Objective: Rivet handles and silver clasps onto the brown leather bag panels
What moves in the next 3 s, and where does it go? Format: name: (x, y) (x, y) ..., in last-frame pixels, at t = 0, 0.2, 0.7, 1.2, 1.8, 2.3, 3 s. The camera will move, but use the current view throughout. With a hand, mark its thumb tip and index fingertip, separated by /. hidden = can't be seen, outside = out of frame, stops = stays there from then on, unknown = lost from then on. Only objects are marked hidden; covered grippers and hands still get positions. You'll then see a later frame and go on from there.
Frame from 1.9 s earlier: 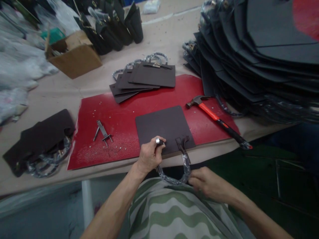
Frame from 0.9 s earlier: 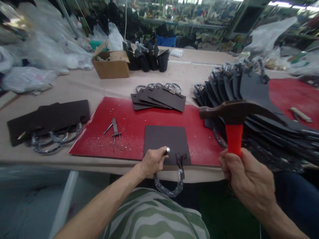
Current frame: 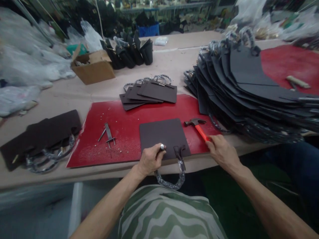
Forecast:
flat dark metal punch: (162, 147) (161, 150) (154, 147) (158, 142) (153, 146) (154, 145) (160, 139)
left hand: (163, 152)/(165, 147) (163, 152)/(165, 148) (159, 151)/(160, 149) (164, 147)/(163, 144) (160, 150)/(160, 148) (160, 151)/(161, 149) (163, 144)/(165, 142)
right hand: (208, 141)/(209, 142) (202, 150)/(200, 152) (175, 167)/(174, 167) unknown

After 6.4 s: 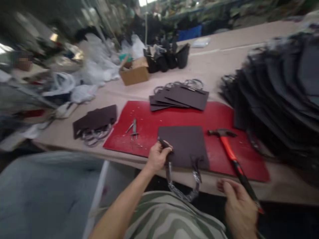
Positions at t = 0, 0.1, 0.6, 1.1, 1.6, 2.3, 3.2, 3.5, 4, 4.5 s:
flat dark metal punch: (165, 144) (168, 146) (169, 145) (150, 123) (148, 126) stops
thin round metal punch: (129, 129) (129, 129) (129, 129) (129, 129) (133, 124) (136, 137) (172, 149) (173, 150) (177, 147) (181, 152)
left hand: (175, 149)/(174, 149) (175, 151)/(175, 150) (174, 151)/(173, 149) (150, 128)/(149, 129) (132, 129)/(130, 130) (138, 141)/(139, 135) (176, 149)/(175, 147) (178, 152)/(176, 150) (180, 151)/(182, 152) (182, 155)/(184, 157)
right hand: (222, 184)/(221, 186) (209, 189)/(204, 186) (183, 164)/(180, 168) (180, 161)/(183, 164) (181, 160)/(179, 166) (181, 165)/(177, 173) (181, 165)/(179, 179) (181, 165)/(178, 178) (182, 160)/(177, 170) (194, 179)/(195, 186)

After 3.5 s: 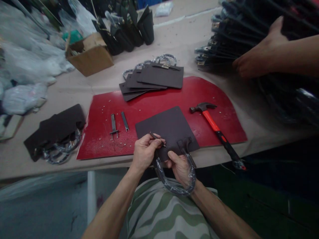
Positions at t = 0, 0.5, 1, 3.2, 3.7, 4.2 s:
brown leather panel with wrapped handle: (166, 133) (167, 131) (166, 128) hidden hidden (66, 123)
thin round metal punch: (157, 139) (160, 135) (166, 137) (156, 128) (101, 132) hidden
left hand: (162, 139)/(160, 137) (164, 138)/(166, 138) (168, 140)/(170, 141) (158, 130)/(161, 128) (107, 132)/(111, 130) (113, 132)/(116, 129)
right hand: (168, 151)/(168, 164) (168, 146)/(166, 156) (183, 158)/(186, 164) unknown

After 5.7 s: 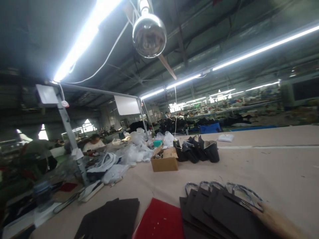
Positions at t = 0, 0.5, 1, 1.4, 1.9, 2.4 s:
brown leather panel with silver clasp and handle: hidden (236, 222) outside outside outside outside

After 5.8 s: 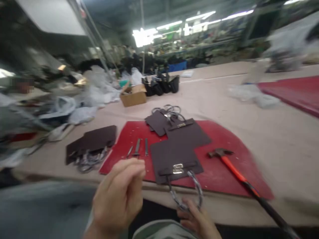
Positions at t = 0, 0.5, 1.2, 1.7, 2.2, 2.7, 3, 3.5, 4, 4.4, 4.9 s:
claw hammer with red and black handle: (238, 175) (244, 182) (222, 161) (237, 161) (239, 166) stops
two-pronged metal punch: (137, 149) (137, 149) (137, 149) (137, 149) (137, 149) (137, 149) (141, 148) (159, 161) (168, 166) (165, 167) (163, 171)
brown leather panel with silver clasp and handle: (174, 159) (176, 159) (179, 158) (183, 160) (186, 160) (188, 161) (189, 166) (190, 166) (193, 167) (194, 172) (194, 171)
right hand: (192, 200)/(184, 203) (248, 188)/(252, 185) (228, 166)/(227, 168) (238, 166)/(239, 166) unknown

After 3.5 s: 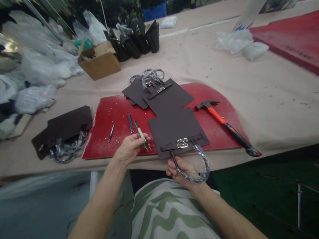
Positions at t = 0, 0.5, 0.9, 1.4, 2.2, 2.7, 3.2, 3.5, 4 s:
two-pronged metal punch: (142, 135) (154, 138) (150, 140) (147, 145) (147, 143) (146, 143) (150, 145) (155, 135) (163, 141)
brown leather panel with silver clasp and handle: (177, 132) (180, 132) (182, 136) (182, 136) (183, 137) (180, 137) (181, 137) (183, 130) (183, 129)
left hand: (146, 138)/(145, 136) (160, 143)/(161, 140) (159, 144)/(161, 141) (158, 149)/(159, 146) (157, 148)/(159, 145) (158, 148)/(160, 145) (159, 150)/(162, 147) (160, 141)/(164, 138) (165, 145)/(167, 142)
right hand: (179, 161)/(176, 162) (178, 158)/(169, 156) (170, 159)/(166, 160) (169, 162)/(168, 168) (168, 162)/(171, 171) (168, 160)/(169, 165) (167, 158)/(169, 166) (166, 150)/(166, 158) (174, 152)/(172, 158)

